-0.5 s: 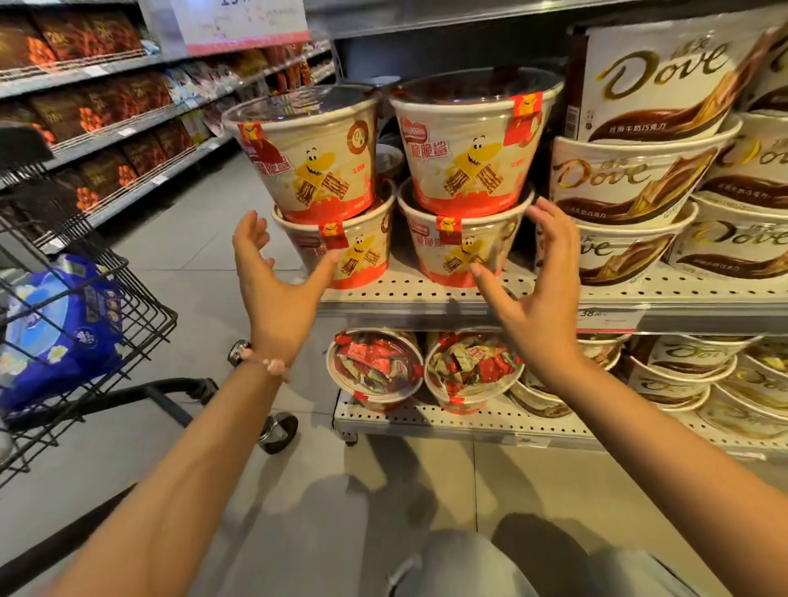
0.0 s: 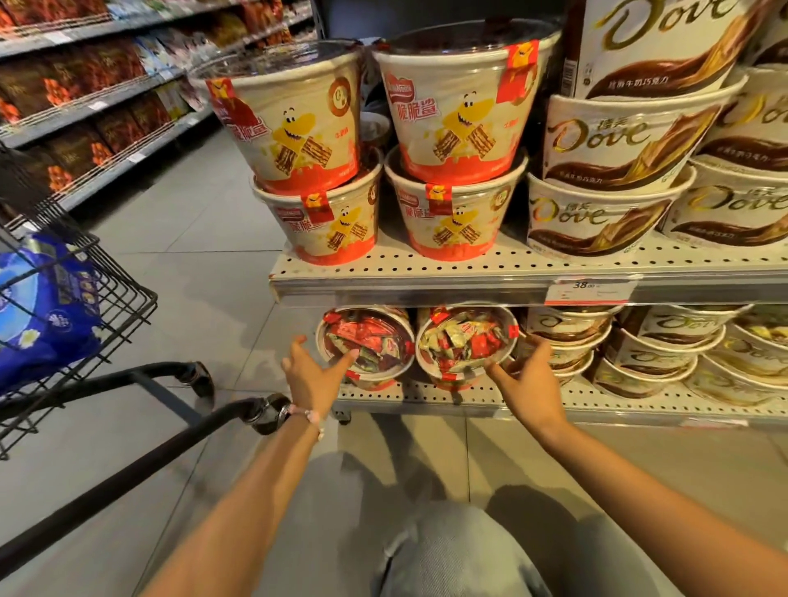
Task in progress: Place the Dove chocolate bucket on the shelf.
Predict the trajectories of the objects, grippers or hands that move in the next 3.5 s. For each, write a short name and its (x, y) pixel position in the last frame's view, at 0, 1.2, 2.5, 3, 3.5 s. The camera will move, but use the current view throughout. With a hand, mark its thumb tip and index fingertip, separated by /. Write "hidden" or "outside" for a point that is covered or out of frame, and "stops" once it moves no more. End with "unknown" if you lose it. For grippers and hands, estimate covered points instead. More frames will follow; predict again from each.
red and cream Nestle wafer bucket: (366, 346) (350, 340) (361, 334) stops
red and cream Nestle wafer bucket: (465, 343) (449, 347) (456, 336) stops
left hand: (359, 354)/(310, 337) (341, 323)/(325, 313) (384, 366)/(337, 323) (379, 367)/(339, 327) (382, 359)/(336, 326)
right hand: (482, 363)/(517, 340) (490, 325)/(497, 333) (443, 366)/(494, 314) (442, 365)/(486, 323) (438, 357)/(489, 319)

